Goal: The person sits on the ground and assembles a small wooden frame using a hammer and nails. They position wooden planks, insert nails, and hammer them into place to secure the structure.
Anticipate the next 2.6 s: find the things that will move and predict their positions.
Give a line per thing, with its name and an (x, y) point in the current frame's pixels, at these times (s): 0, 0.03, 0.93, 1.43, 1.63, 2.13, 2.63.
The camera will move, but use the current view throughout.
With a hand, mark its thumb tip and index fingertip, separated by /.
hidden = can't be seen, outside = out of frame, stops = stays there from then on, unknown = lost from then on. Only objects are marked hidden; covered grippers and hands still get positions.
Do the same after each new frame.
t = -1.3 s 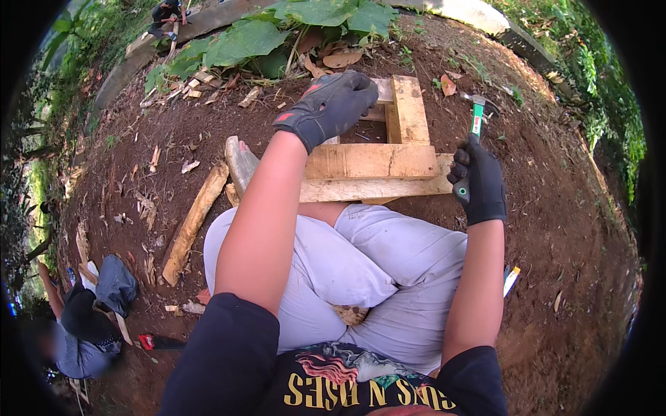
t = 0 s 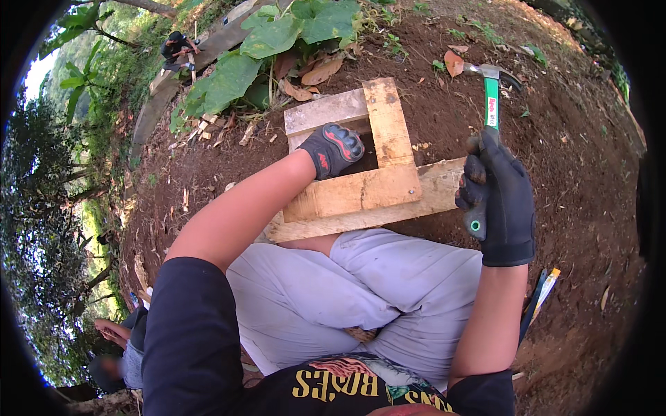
green-handled claw hammer: (491, 116) (491, 117) (430, 108) (459, 140) (452, 138) (478, 135) (438, 126)
left hand: (347, 154)/(349, 153) (347, 153)/(349, 152) (384, 170)/(379, 157) (410, 168)/(408, 136) (413, 154)/(415, 140) (394, 146)/(391, 141) (363, 158)/(358, 147)
right hand: (489, 135)/(469, 147) (489, 135)/(469, 148) (396, 163)/(419, 147) (447, 153)/(436, 138) (444, 157)/(429, 140) (451, 146)/(447, 140) (415, 152)/(428, 153)

